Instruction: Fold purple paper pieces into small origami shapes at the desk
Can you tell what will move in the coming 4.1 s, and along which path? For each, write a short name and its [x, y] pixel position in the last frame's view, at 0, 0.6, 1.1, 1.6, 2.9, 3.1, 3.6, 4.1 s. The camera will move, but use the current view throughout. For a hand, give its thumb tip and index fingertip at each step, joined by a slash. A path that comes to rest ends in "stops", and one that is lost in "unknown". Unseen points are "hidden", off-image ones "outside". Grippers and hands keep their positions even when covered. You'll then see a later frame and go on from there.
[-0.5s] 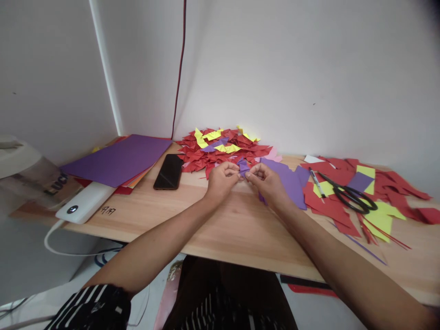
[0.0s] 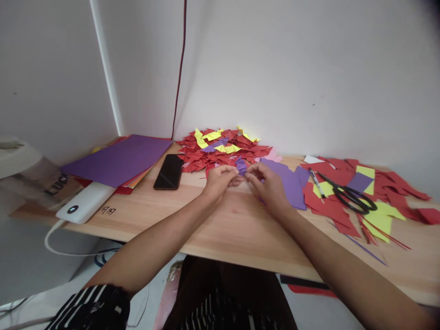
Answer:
left hand: [241, 170]/[237, 171] [237, 171]/[235, 169] [239, 172]/[236, 170] [238, 172]/[238, 171] [240, 174]/[237, 170] [240, 175]/[237, 170] [241, 176]/[236, 170] [243, 178]/[238, 183]
right hand: [247, 175]/[248, 175] [244, 177]/[242, 176] [244, 174]/[244, 178] [247, 173]/[250, 179] [245, 176]/[249, 181] [245, 177]/[251, 183] stops

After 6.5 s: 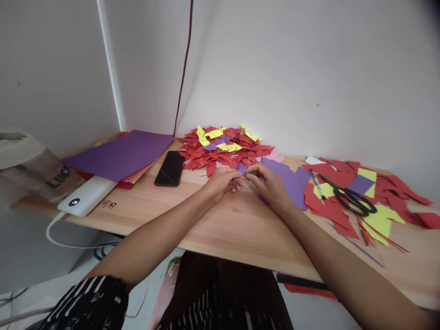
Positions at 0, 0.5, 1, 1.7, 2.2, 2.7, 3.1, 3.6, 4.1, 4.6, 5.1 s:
right hand: [248, 176]/[247, 175] [249, 172]/[251, 173] [247, 173]/[250, 175] [247, 173]/[255, 181] [244, 174]/[249, 183] [248, 169]/[251, 183] [249, 169]/[251, 184] [248, 176]/[250, 183] [249, 178]/[250, 183] [249, 173]/[252, 178] [248, 175]/[248, 174]

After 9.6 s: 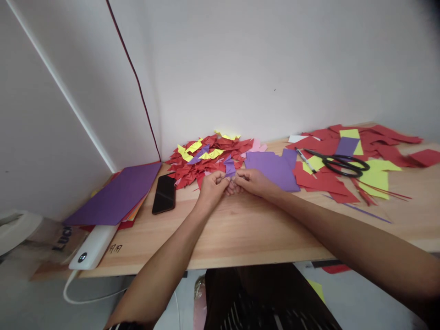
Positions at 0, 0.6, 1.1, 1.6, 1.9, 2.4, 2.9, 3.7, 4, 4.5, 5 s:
small folded purple origami piece: [230, 169] [231, 168] [234, 171] [234, 172] [233, 172] [230, 174] [234, 169] [227, 172] [228, 172] [224, 172] [225, 176]
left hand: [233, 178]/[228, 183] [232, 178]/[229, 182] [231, 177]/[227, 181] [230, 176]/[227, 182] [230, 176]/[227, 182] [226, 174]/[222, 180] [231, 175]/[229, 181] [211, 173]/[211, 175] [212, 169]/[210, 173] [208, 171]/[205, 174] [209, 174]/[208, 176]
right hand: [234, 181]/[238, 187] [234, 182]/[236, 189] [231, 183]/[233, 191] [230, 183]/[233, 195] [228, 183]/[233, 195] [230, 175]/[234, 185] [234, 171]/[244, 174] [233, 174]/[241, 177] [231, 175]/[235, 176] [235, 169]/[241, 176] [236, 172]/[243, 182]

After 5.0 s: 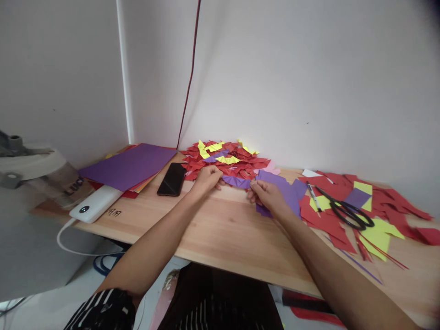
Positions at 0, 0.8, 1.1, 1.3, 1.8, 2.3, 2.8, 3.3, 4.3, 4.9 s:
small folded purple origami piece: [236, 182] [237, 194] [236, 195] [237, 196] [237, 198] [238, 202] [240, 201] [236, 200] stops
white pen with black ends: [314, 199] [314, 199] [306, 196] [299, 193] [283, 186] [268, 180] [265, 190] [258, 198] [269, 204] [264, 207]
left hand: [222, 176]/[221, 176] [229, 195]/[240, 186] [229, 194]/[240, 188] [227, 195]/[239, 188] [228, 198]/[236, 196] [232, 198]/[234, 201] [237, 200]/[236, 200] [230, 197]/[235, 199] [233, 200]/[232, 203] [236, 200]/[232, 204]
right hand: [248, 182]/[251, 194] [253, 184]/[256, 196] [292, 172]/[291, 178] [308, 188]/[316, 189] unknown

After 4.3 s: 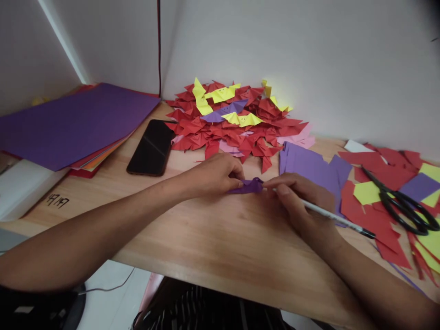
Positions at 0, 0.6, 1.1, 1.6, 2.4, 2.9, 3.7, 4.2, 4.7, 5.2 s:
white pen with black ends: [322, 212] [303, 209] [300, 208] [298, 208] [296, 206] stops
left hand: [244, 187]/[242, 190] [250, 189]/[241, 192] [250, 189]/[241, 192] [255, 191]/[240, 193] [254, 191]/[240, 193] [254, 190]/[240, 193] [252, 190]/[239, 193] [246, 188]/[238, 192] stops
right hand: [280, 185]/[265, 187] [261, 190]/[260, 193] [261, 190]/[260, 193] [260, 190]/[258, 193] [260, 190]/[257, 191] stops

